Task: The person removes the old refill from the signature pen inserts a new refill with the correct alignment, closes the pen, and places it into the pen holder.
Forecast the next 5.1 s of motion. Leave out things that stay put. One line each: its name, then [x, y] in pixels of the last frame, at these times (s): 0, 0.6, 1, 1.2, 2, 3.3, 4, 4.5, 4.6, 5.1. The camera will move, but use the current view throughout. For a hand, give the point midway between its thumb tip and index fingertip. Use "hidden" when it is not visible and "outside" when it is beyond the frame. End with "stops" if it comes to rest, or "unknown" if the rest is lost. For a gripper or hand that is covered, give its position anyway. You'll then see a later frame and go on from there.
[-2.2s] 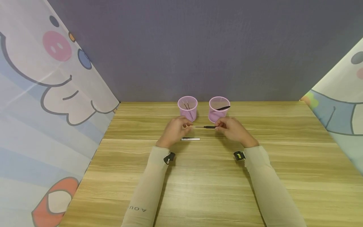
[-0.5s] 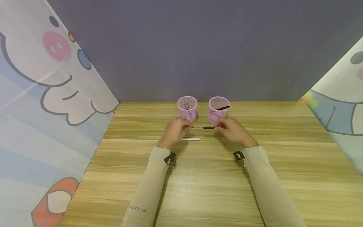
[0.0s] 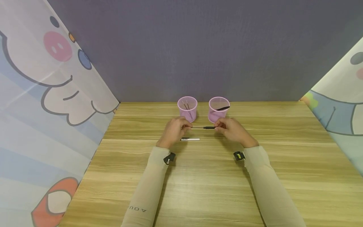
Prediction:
left hand: [191, 129] [190, 129] [190, 128] [190, 128] [189, 129] [186, 128] stops

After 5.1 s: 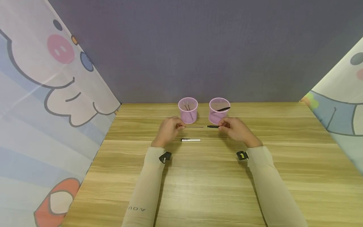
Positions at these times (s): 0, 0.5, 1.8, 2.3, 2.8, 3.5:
thin pen refill: [194, 127] [192, 129] [190, 133] stops
left hand: [184, 128] [182, 131] [180, 136] [181, 133] [181, 122] unknown

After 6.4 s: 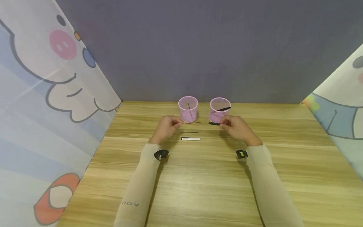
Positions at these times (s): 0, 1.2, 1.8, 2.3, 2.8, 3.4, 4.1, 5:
black pen grip section: [216, 124] [213, 125] [212, 126] [211, 127] stops

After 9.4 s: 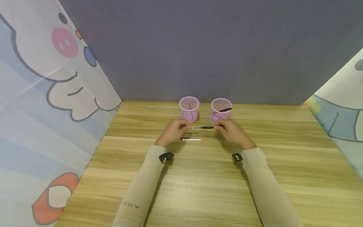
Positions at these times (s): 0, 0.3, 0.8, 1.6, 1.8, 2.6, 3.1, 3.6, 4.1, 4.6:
left hand: [190, 130] [190, 130] [190, 130] [191, 129] [189, 129] [186, 140] [186, 142] [186, 143] [188, 142] [187, 138]

